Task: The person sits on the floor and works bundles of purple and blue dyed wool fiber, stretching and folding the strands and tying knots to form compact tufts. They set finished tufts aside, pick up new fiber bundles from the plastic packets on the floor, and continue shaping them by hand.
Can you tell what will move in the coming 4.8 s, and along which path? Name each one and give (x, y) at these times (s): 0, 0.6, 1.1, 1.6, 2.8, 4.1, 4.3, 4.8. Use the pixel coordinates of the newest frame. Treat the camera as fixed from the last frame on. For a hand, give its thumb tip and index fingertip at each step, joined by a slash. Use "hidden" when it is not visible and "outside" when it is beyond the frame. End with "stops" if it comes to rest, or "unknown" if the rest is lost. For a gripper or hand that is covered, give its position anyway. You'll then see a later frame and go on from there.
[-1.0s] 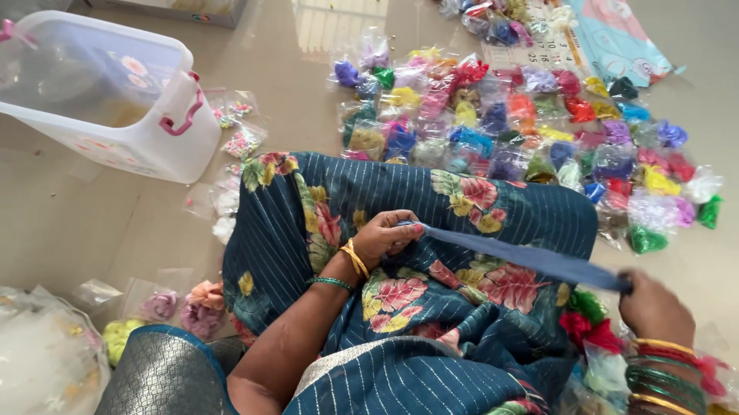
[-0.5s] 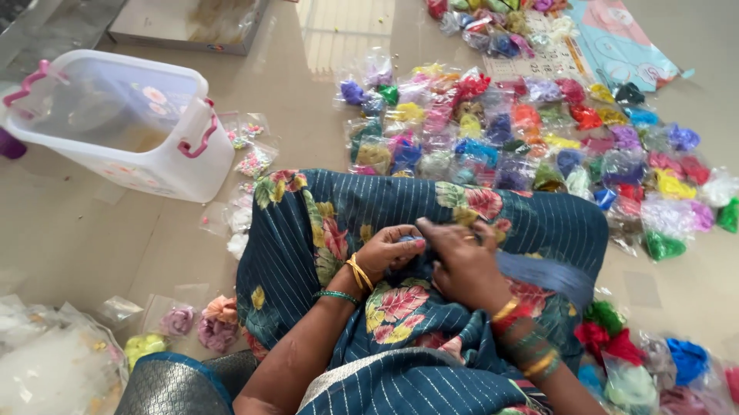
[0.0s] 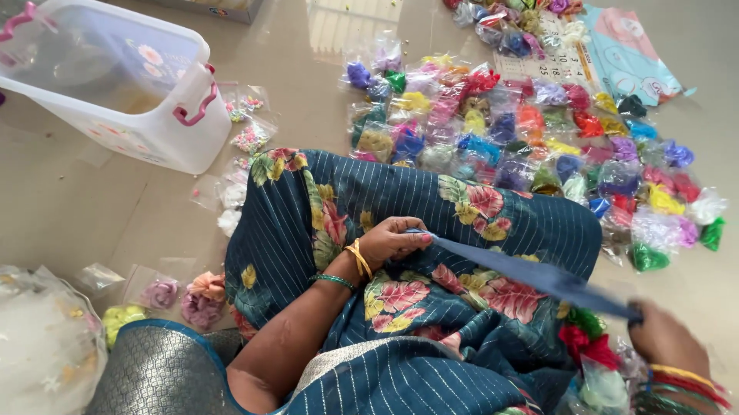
blue fiber bundle: (527, 272) (539, 275) (523, 262) (551, 271) (528, 255) (532, 263) (556, 269) (521, 256)
right hand: (624, 325)/(630, 303) (471, 244)/(460, 225) (610, 338)/(615, 321) (487, 246)/(475, 227) (638, 289)/(629, 274) (608, 297)/(615, 270) (476, 251)/(487, 210) (619, 294)/(622, 278)

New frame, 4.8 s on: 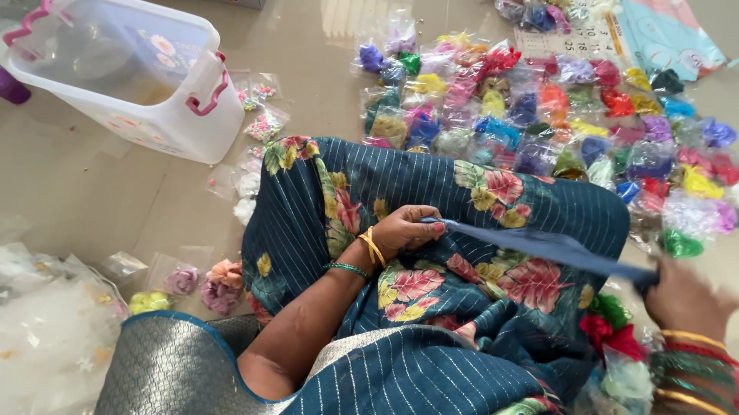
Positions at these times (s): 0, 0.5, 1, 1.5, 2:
blue fiber bundle: (537, 246) (560, 252) (547, 252) (551, 253) (551, 258)
right hand: (643, 285)/(647, 267) (470, 231)/(475, 200) (658, 285)/(664, 271) (469, 228)/(459, 199) (665, 303)/(675, 279)

